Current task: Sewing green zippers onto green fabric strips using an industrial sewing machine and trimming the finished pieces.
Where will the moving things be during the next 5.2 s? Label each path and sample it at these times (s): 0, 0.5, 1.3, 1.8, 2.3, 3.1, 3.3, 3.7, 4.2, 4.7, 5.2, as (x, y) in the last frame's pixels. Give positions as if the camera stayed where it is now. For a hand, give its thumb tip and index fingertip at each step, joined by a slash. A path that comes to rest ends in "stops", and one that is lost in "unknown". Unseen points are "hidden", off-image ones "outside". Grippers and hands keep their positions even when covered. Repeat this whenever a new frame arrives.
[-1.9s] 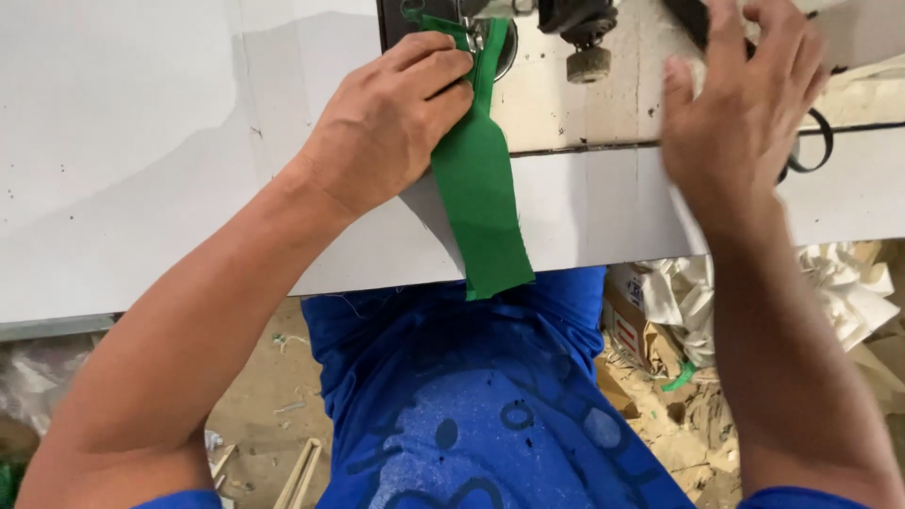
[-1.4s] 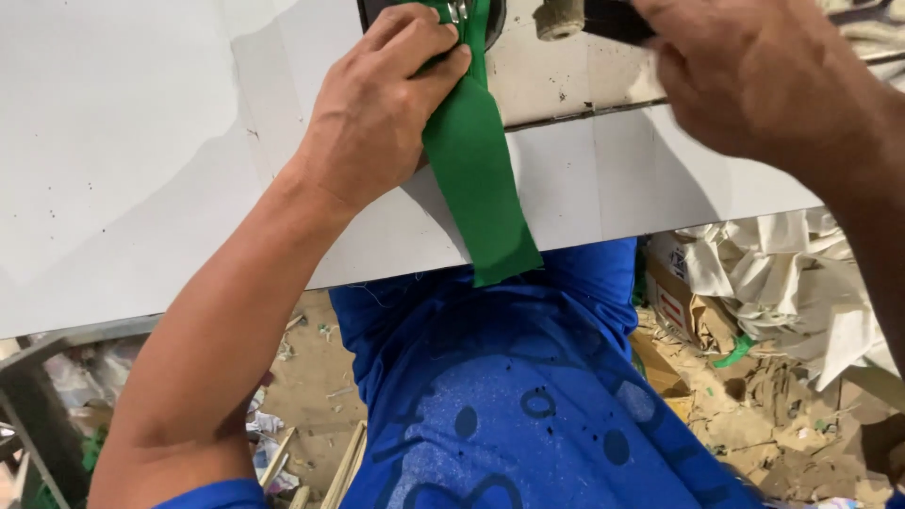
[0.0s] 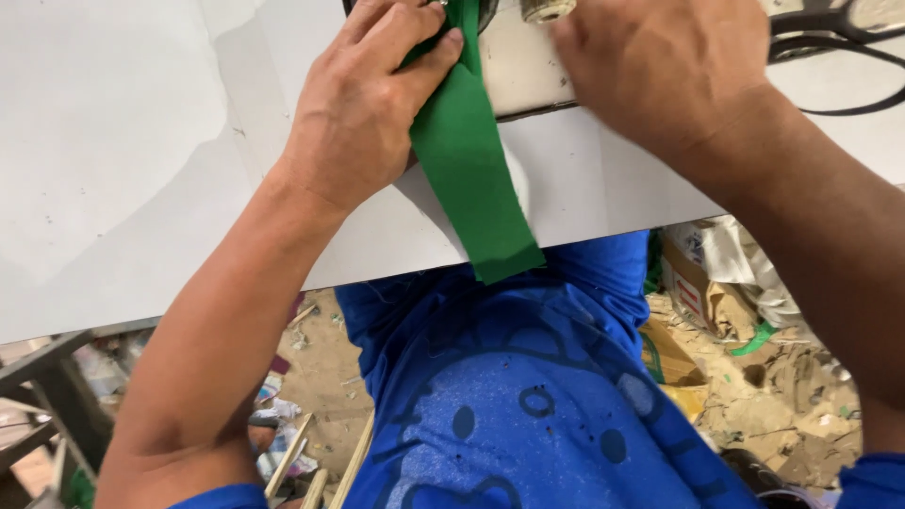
green fabric strip: (464, 141) (467, 142) (442, 130) (465, 121) (475, 135) (451, 158) (447, 169) (416, 152) (408, 172) (412, 178) (429, 151)
green zipper: (467, 25) (467, 31) (437, 7) outside (462, 10) (480, 111) (476, 120) (472, 149) (460, 168) (455, 150) (471, 137)
left hand: (448, 54)/(455, 39) (436, 66)/(452, 35) (416, 61)/(422, 29) (423, 48)/(431, 19) (434, 56)/(447, 16) (406, 94)/(460, 34) (429, 86)/(458, 48) (462, 236)/(454, 228) (442, 264)/(445, 257) (445, 265)/(449, 262) (414, 188)/(405, 155)

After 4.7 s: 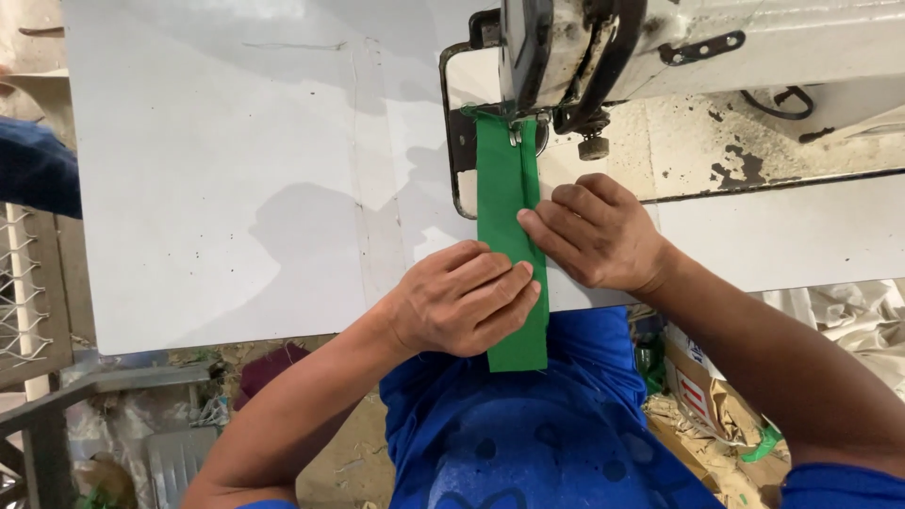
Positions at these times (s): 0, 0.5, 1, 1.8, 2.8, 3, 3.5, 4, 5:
green fabric strip: (503, 235) (505, 223) (505, 228) (510, 230) (501, 175) (498, 183) (498, 191) (501, 195) (506, 164)
left hand: (533, 284)/(528, 288) (495, 246)/(499, 221) (460, 302)/(489, 221) (518, 213)/(523, 198) (504, 173)/(503, 162) (480, 185)/(505, 171) (529, 291)/(515, 285) (527, 284)/(518, 283) (511, 221)/(536, 193)
right hand: (531, 228)/(526, 218) (537, 231)/(528, 227) (532, 239)/(526, 230) (533, 236)/(531, 227) (526, 186)/(518, 177) (524, 183)/(516, 173) (522, 225)/(521, 230) (524, 264)/(528, 260) (536, 263)/(532, 255)

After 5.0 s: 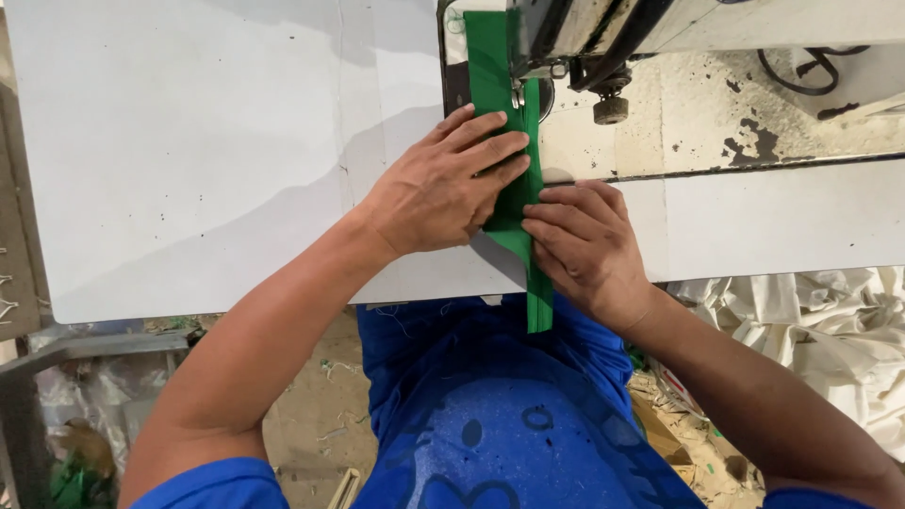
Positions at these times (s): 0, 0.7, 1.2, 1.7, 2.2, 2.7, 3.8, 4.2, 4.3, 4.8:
green fabric strip: (498, 124) (495, 130) (495, 130) (495, 124) (491, 107) (490, 104) (493, 119) (490, 101) (494, 98) (489, 106)
green zipper: (534, 170) (533, 169) (532, 163) (532, 157) (532, 151) (530, 145) (529, 154) (528, 129) (529, 122) (526, 133)
left hand: (500, 189)/(529, 158) (500, 191)/(525, 153) (500, 184)/(524, 144) (502, 189)/(523, 152) (500, 184)/(520, 145) (502, 182)/(523, 152) (496, 184)/(512, 162) (494, 148)/(506, 129) (470, 141)/(474, 145) (525, 273)/(508, 244)
right hand: (526, 235)/(523, 227) (534, 230)/(526, 225) (543, 218)/(536, 230) (548, 219)/(536, 238) (540, 227)/(535, 234) (537, 232)/(531, 231) (527, 234)/(520, 233) (526, 197)/(517, 195) stops

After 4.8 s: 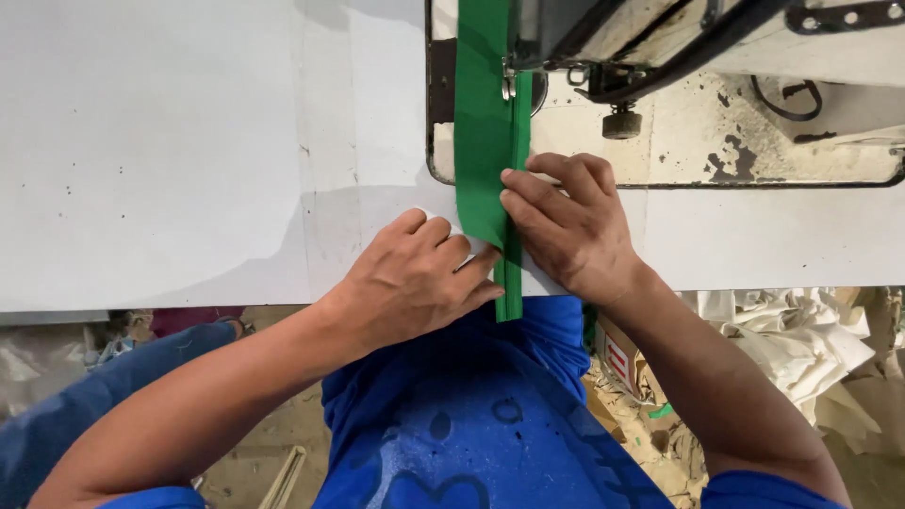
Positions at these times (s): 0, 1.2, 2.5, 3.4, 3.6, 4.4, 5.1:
green fabric strip: (481, 99) (483, 46) (482, 39) (485, 59) (484, 79) (481, 68) (484, 69)
green zipper: (519, 134) (514, 115) (516, 97) (518, 142) (524, 120) stops
left hand: (504, 285)/(488, 253) (476, 148)/(498, 126) (478, 163)/(486, 147) (517, 229)/(506, 189) (517, 246)/(477, 220) (493, 161)/(507, 129) (482, 168)/(502, 160)
right hand: (514, 210)/(508, 201) (513, 179)/(504, 173) (501, 180)/(499, 171) (550, 166)/(534, 155) (522, 187)/(513, 178) stops

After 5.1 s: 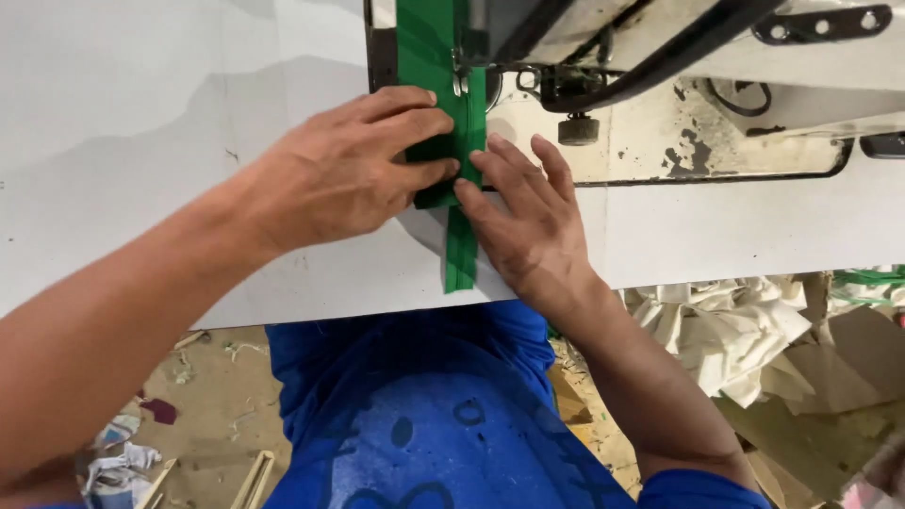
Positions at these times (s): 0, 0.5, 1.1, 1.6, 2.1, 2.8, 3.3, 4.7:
green fabric strip: (427, 68) (426, 60) (468, 91) (448, 118) outside (431, 30) (439, 63) (426, 41)
green zipper: (474, 116) (473, 114) (465, 179) (457, 245) (479, 107) (489, 117) (487, 125) (474, 112)
left hand: (431, 176)/(453, 166) (432, 158)/(458, 140) (456, 122)/(432, 106) (446, 111)/(452, 116) (466, 104)/(457, 119) (481, 114)/(472, 139) (449, 125)/(471, 136) (447, 156)/(464, 133)
right hand: (474, 194)/(464, 191) (476, 199)/(466, 191) (515, 100)/(498, 101) (457, 185)/(451, 183) (461, 182)/(460, 159) (456, 198)/(466, 163) (459, 203)/(469, 173) (477, 185)/(477, 172)

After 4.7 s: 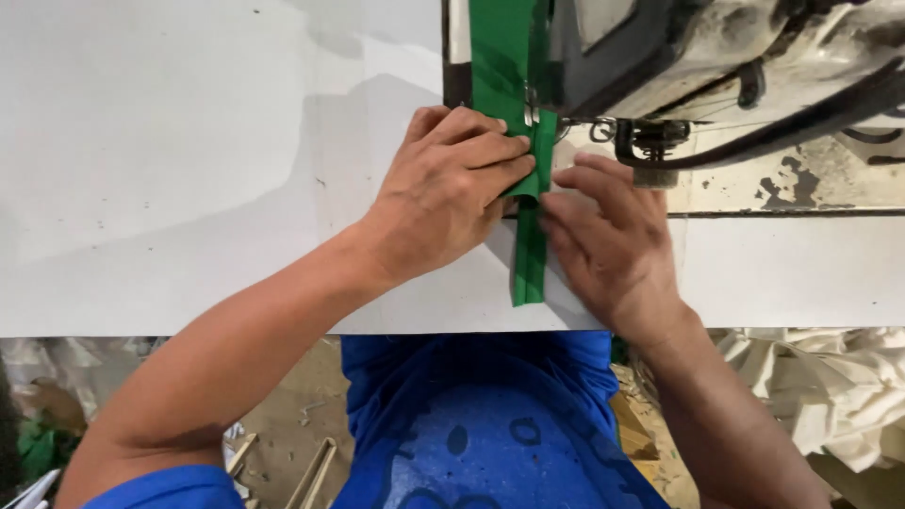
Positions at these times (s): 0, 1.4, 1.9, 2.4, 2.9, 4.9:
green zipper: (543, 141) (539, 130) (539, 144) (542, 137) (545, 149) (528, 170)
left hand: (514, 183)/(532, 161) (512, 197)/(524, 173) (511, 174)/(518, 160) (496, 201)/(513, 192) (502, 199)/(510, 187) (497, 162)/(513, 159)
right hand: (542, 214)/(543, 201) (533, 202)/(529, 186) (529, 164)/(537, 159) (540, 191)/(525, 180) (541, 201)/(527, 187) unknown

